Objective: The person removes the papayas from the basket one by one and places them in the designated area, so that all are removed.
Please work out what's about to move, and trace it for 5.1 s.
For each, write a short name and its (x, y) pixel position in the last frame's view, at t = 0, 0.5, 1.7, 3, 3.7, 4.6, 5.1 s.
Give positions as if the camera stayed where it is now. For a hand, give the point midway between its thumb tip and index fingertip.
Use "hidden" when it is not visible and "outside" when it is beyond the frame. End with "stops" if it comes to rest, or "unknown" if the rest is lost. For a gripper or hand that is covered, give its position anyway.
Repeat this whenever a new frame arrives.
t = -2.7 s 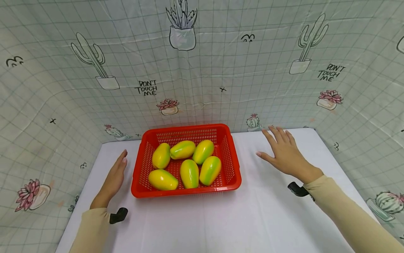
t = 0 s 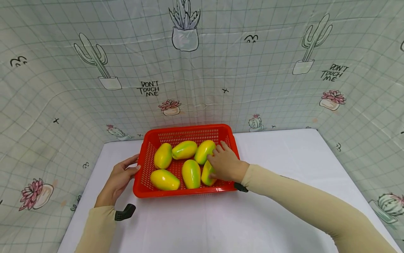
yellow-green papaya: (210, 172) (210, 172) (212, 173) (214, 164) (232, 147) (265, 146) (266, 149)
right hand: (211, 167) (211, 169) (211, 175) (211, 167) (230, 150) (263, 146) (264, 149)

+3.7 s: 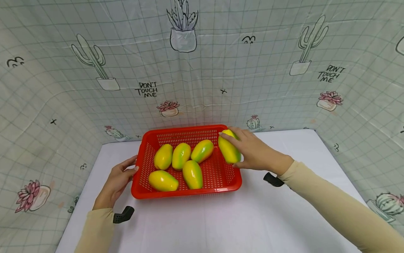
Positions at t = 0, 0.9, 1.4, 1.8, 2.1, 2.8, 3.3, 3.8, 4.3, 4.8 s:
yellow-green papaya: (230, 147) (264, 146) (264, 150) (261, 151) stops
right hand: (228, 150) (261, 147) (262, 150) (259, 151) (259, 152) (255, 149) (242, 140) (218, 150) (201, 161) (195, 169)

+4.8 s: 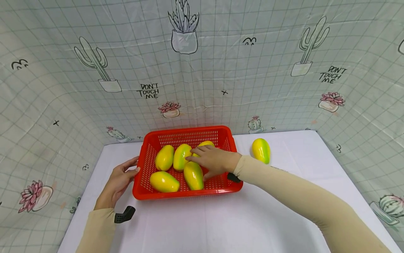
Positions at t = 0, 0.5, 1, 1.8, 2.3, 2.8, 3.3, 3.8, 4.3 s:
yellow-green papaya: (194, 176) (194, 177) (193, 176) (197, 174) (206, 160) (228, 146) (255, 141) (278, 142) (284, 148)
right hand: (196, 169) (195, 177) (194, 177) (196, 175) (204, 162) (228, 148) (254, 143) (277, 144) (282, 149)

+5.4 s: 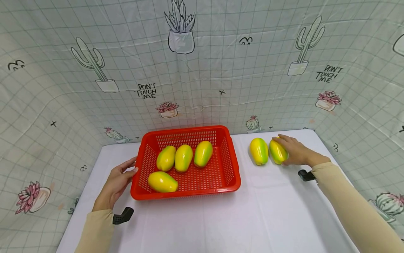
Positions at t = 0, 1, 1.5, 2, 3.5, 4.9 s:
right hand: (278, 151) (273, 144) (251, 139) (227, 142) (203, 149) (200, 157)

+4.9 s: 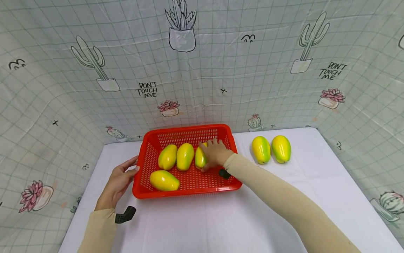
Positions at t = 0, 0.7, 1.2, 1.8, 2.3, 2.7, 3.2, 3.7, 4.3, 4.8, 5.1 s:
yellow-green papaya: (203, 156) (204, 158) (211, 150) (236, 140) (266, 135) (290, 137) (305, 142) (304, 148) stops
right hand: (201, 156) (203, 158) (209, 151) (234, 141) (264, 137) (287, 138) (302, 142) (301, 148) stops

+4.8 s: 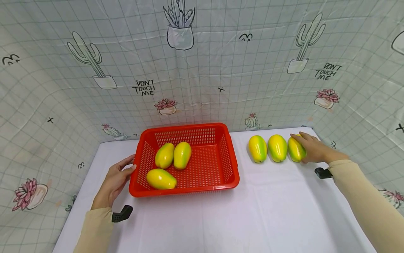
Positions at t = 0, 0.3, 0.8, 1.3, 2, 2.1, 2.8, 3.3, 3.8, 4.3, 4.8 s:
right hand: (296, 149) (296, 149) (297, 148) (297, 146) (287, 139) (285, 138) (265, 133) (247, 132) (232, 134) (215, 137) (201, 144)

